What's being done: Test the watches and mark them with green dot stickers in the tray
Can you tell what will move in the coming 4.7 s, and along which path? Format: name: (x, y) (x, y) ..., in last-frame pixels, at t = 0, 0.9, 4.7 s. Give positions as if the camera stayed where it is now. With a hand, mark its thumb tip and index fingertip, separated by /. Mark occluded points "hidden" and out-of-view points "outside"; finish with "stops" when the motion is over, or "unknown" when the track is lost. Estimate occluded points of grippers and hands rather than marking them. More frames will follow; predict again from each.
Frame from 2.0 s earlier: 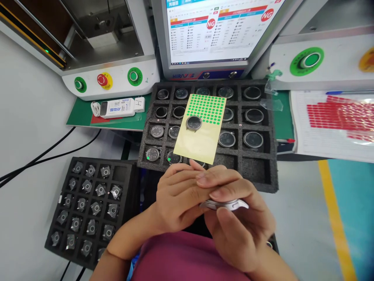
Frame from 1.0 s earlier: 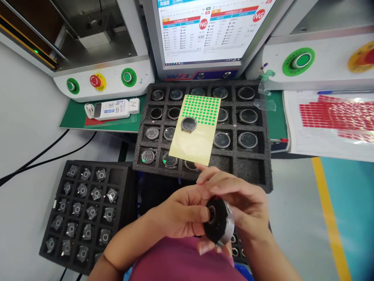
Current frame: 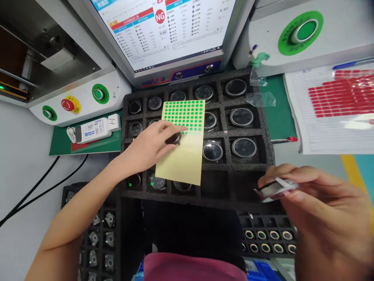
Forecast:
silver smartwatch body: (277, 189) (204, 138) hidden
left hand: (173, 145)/(184, 131) (175, 143)/(170, 132) unknown
right hand: (275, 182)/(287, 179) (205, 134)/(204, 130) unknown

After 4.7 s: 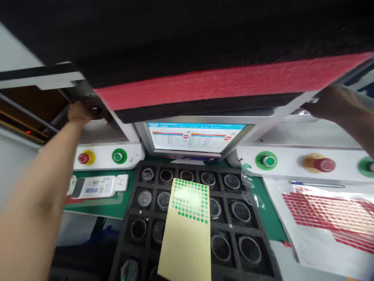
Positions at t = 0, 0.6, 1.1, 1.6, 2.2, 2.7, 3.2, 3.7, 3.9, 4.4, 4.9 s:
yellow sheet of green dot stickers: (187, 230) (187, 230) (187, 230) (188, 225) outside outside outside (78, 277) (82, 274) (107, 272) outside

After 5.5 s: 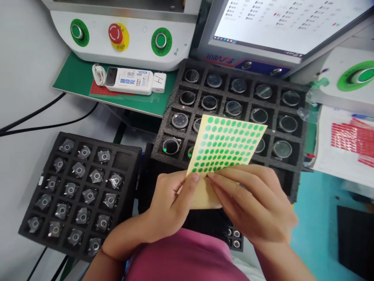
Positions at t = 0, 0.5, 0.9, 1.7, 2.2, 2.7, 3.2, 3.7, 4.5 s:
yellow sheet of green dot stickers: (219, 158) (195, 176) (195, 177) (145, 156) (131, 149) (152, 147) (169, 146) (180, 144) (147, 145)
left hand: (200, 173)/(192, 200) (193, 170)/(166, 194) (193, 172)/(167, 196) (129, 149)/(132, 172) (111, 148)/(116, 153) (140, 155)/(155, 162) (165, 163)/(182, 162) (152, 159)/(166, 159) (145, 152)/(144, 148)
right hand: (216, 180)/(209, 179) (208, 194)/(194, 188) (208, 200)/(194, 195) (205, 144)/(203, 150) (177, 124)/(178, 127) (170, 154)/(165, 154) (186, 164)/(182, 166) (196, 160)/(192, 166) (197, 129)/(201, 127)

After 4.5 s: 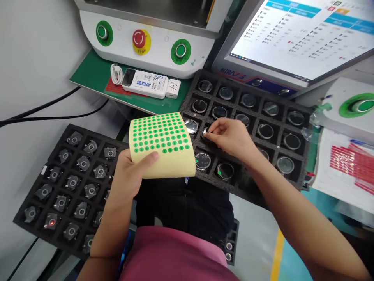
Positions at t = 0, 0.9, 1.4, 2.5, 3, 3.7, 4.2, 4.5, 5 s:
yellow sheet of green dot stickers: (162, 146) (193, 164) (197, 168) (199, 158) (206, 165) (209, 166) (215, 176) (214, 178) (184, 159)
left hand: (161, 152)/(158, 148) (204, 174)/(196, 188) (200, 172)/(198, 189) (200, 167)/(206, 176) (206, 174)/(210, 187) (214, 176)/(206, 197) (218, 178)/(206, 202) (220, 179)/(204, 202) (182, 161)/(176, 176)
right hand: (206, 136)/(211, 134) (212, 181)/(206, 182) (219, 178)/(216, 182) (228, 175)/(224, 171) (226, 184)/(220, 184) (228, 188)/(223, 187) (245, 212)/(222, 204) (245, 212)/(223, 205) (266, 155)/(266, 162)

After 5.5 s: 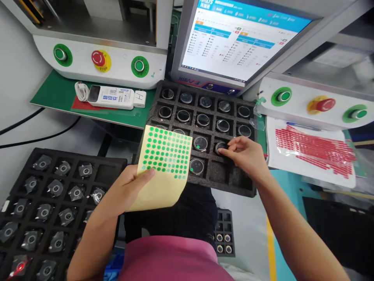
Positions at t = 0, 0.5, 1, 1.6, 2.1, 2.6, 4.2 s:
yellow sheet of green dot stickers: (162, 168) (176, 169) (178, 169) (182, 171) (177, 162) (184, 164) (179, 171)
left hand: (161, 168)/(157, 187) (171, 173)/(181, 174) (181, 175)/(182, 175) (184, 175)/(185, 176) (178, 163)/(173, 162) (183, 162)/(177, 163) unknown
right hand: (218, 148)/(228, 148) (190, 178)/(186, 177) (194, 180)/(192, 184) (199, 183)/(196, 185) (250, 149)/(249, 155) (245, 146)/(256, 150) (211, 176)/(208, 179)

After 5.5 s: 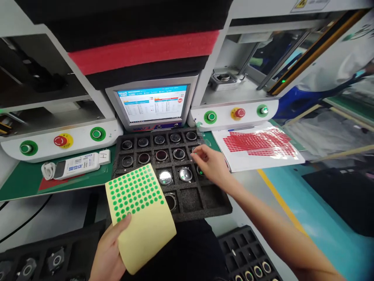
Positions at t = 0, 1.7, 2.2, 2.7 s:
yellow sheet of green dot stickers: (140, 215) (136, 217) (137, 213) (133, 232)
left hand: (136, 213)/(139, 211) (124, 222)/(137, 209) (125, 217)/(137, 205) (129, 246)/(147, 223)
right hand: (192, 155)/(192, 156) (177, 160)/(182, 162) (177, 154)/(181, 154) (154, 221)/(147, 220)

